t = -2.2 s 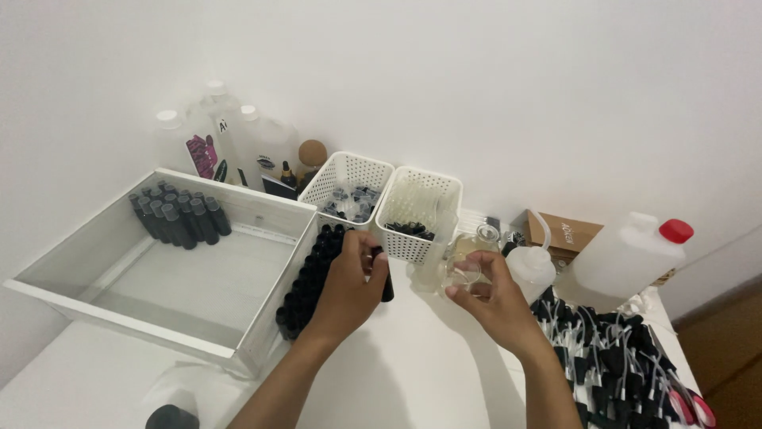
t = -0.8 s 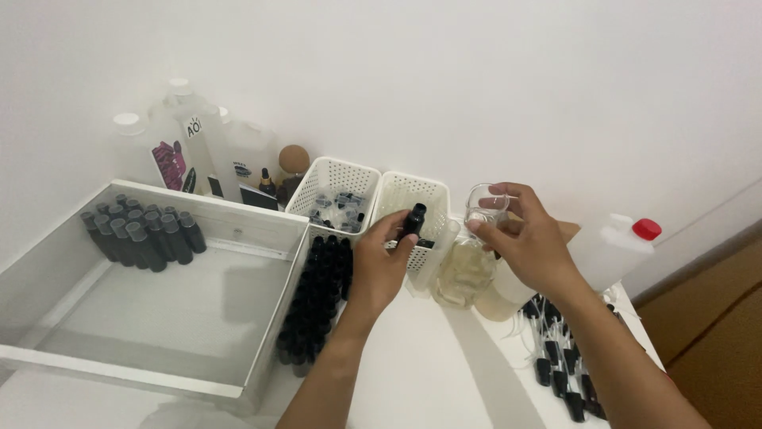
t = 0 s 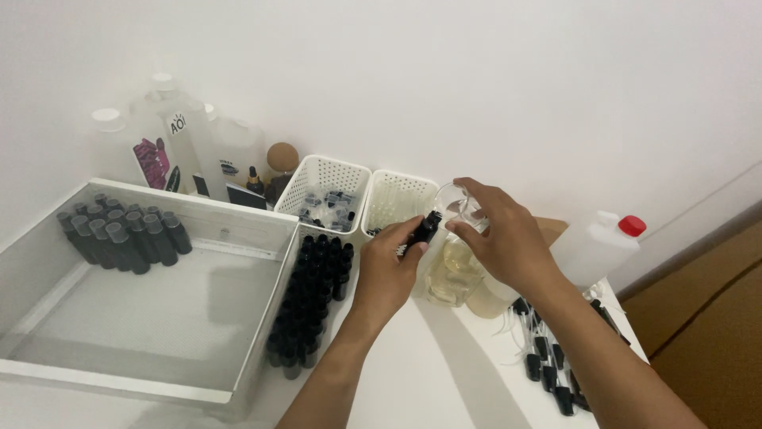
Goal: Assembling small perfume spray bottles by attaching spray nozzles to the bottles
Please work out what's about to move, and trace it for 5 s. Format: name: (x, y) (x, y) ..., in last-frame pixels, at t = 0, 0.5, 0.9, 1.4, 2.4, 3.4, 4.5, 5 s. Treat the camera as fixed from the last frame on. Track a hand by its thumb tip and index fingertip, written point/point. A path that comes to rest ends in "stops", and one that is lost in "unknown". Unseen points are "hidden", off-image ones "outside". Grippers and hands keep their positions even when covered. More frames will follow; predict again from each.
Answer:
small clear glass beaker: (458, 207) (455, 210) (454, 211) (453, 210) (449, 209) (449, 208) (443, 204) (440, 203)
right hand: (455, 229)/(458, 183) (458, 228)/(453, 183) (456, 228)/(450, 185) (456, 226)/(448, 183) (453, 224)/(444, 184) (453, 223)/(442, 183) (454, 220)/(439, 183) (454, 220)/(435, 183)

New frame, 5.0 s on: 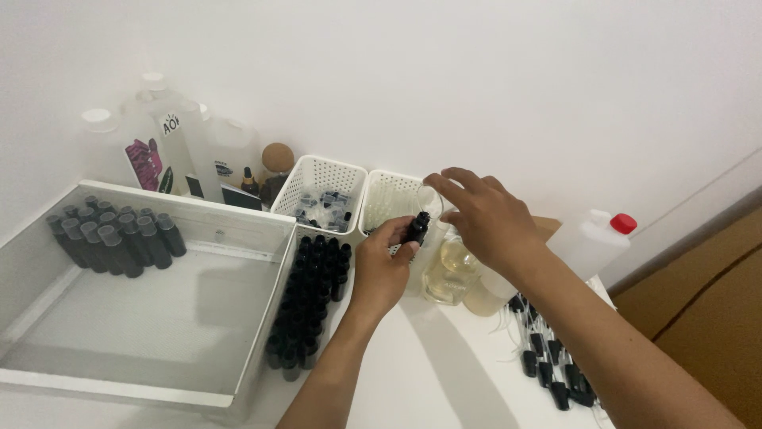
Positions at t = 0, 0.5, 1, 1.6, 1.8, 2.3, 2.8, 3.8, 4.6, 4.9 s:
small clear glass beaker: (437, 203) (432, 202) (434, 202) (489, 231) (502, 337) (509, 400) stops
black spray nozzle with dip tube: hidden hidden hidden hidden hidden hidden (556, 363) (509, 246) (451, 225) (435, 228)
left hand: (414, 244)/(412, 219) (412, 244)/(411, 218) (413, 245)/(412, 219) (410, 240)/(404, 215) (403, 236)/(398, 214) (406, 240)/(400, 218) (404, 240)/(399, 217) (411, 243)/(408, 219) (423, 246)/(427, 225) (432, 242)/(420, 219)
right hand: (451, 219)/(432, 183) (451, 216)/(425, 181) (452, 214)/(422, 184) (492, 251)/(497, 209) (489, 358)/(493, 323) outside/(518, 364) (548, 375)/(549, 348) (512, 259)/(507, 231) (451, 228)/(447, 218) (428, 220)/(439, 233)

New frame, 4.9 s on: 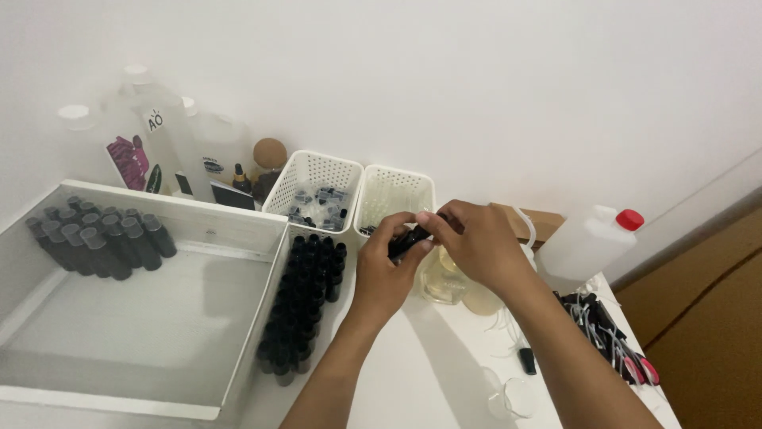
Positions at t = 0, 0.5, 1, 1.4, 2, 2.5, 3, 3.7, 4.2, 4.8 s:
small black bottle: (405, 243) (408, 242) (404, 237) (401, 241) (399, 249) (402, 252) (410, 248) (409, 234) (394, 228) (430, 208)
black spray nozzle with dip tube: (433, 226) (428, 229) (424, 217) (414, 214) (412, 213) (414, 210) (422, 201) (422, 204) (406, 200) (430, 172)
left hand: (430, 241)/(417, 218) (406, 228)/(422, 247) (403, 230)/(414, 226) (393, 220)/(412, 238) (394, 220)/(408, 240) (394, 220)/(414, 234) (408, 234)/(420, 228) (417, 242)/(411, 227) (402, 230)/(401, 218) (338, 189)/(341, 184)
right hand: (426, 218)/(437, 231) (430, 213)/(417, 204) (411, 225)/(425, 231) (409, 228)/(411, 217) (397, 232)/(406, 218) (396, 214)/(411, 221) (409, 207)/(409, 211) (412, 213)/(402, 208) (413, 219)/(403, 202) (431, 226)/(418, 217)

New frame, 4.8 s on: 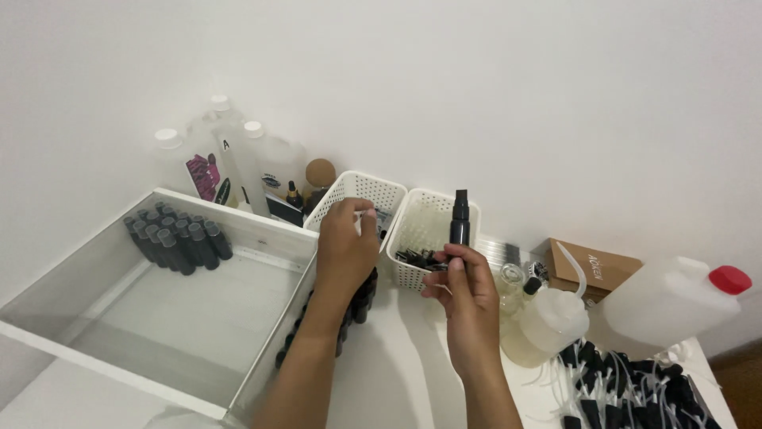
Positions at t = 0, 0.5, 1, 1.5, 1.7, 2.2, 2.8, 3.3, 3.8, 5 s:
small black bottle: (458, 242) (466, 243) (449, 250) (414, 279) (429, 309) (423, 312) (263, 274) (168, 252) hidden hidden
black spray nozzle with dip tube: (461, 204) (470, 197) (445, 202) (405, 236) (425, 271) hidden hidden hidden hidden hidden
small clear plastic cap: hidden hidden (372, 178) (400, 222) (423, 261) hidden hidden hidden hidden hidden
glass bottle of yellowish perfume: (500, 303) (500, 303) (500, 303) (500, 303) (500, 303) (500, 303) (500, 303) (500, 303) (500, 303) (483, 316)
clear graduated cylinder: hidden hidden hidden hidden hidden hidden hidden hidden (446, 293) (430, 306)
left hand: (367, 214)/(373, 210) (371, 233)/(371, 230) (382, 176)/(380, 162) (405, 230)/(401, 208) (423, 271)/(422, 246) (427, 294)/(433, 272) (186, 238)/(190, 234) (178, 242)/(177, 227) (363, 279)/(366, 264) (420, 331)/(422, 312)
right hand: (456, 262)/(445, 250) (470, 267)/(452, 252) (455, 272)/(463, 241) (421, 280)/(414, 255) (460, 255)/(414, 290) (431, 262)/(401, 263) (446, 266)/(415, 263) (464, 272)/(431, 261) (551, 338)/(547, 326) (474, 335)/(508, 296)

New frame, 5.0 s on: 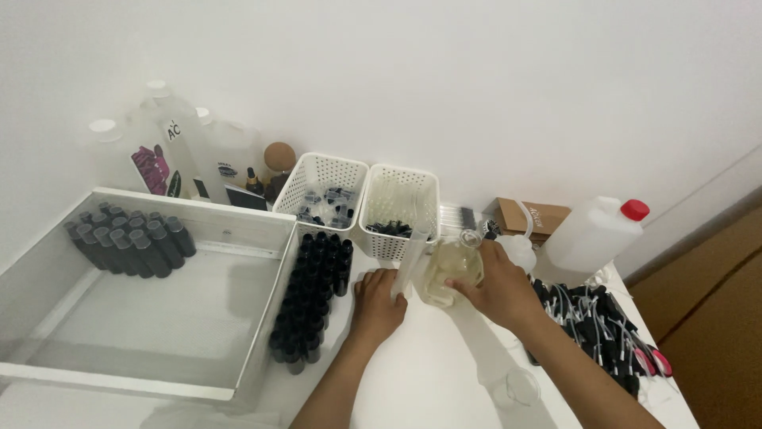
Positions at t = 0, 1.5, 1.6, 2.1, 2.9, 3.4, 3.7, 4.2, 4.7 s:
glass bottle of yellowish perfume: (454, 269) (462, 280) (463, 277) (473, 276) (479, 271) stops
right hand: (449, 285)/(473, 249) (447, 285)/(471, 235) (445, 282)/(463, 231) (448, 281)/(443, 231) (454, 276)/(447, 230) stops

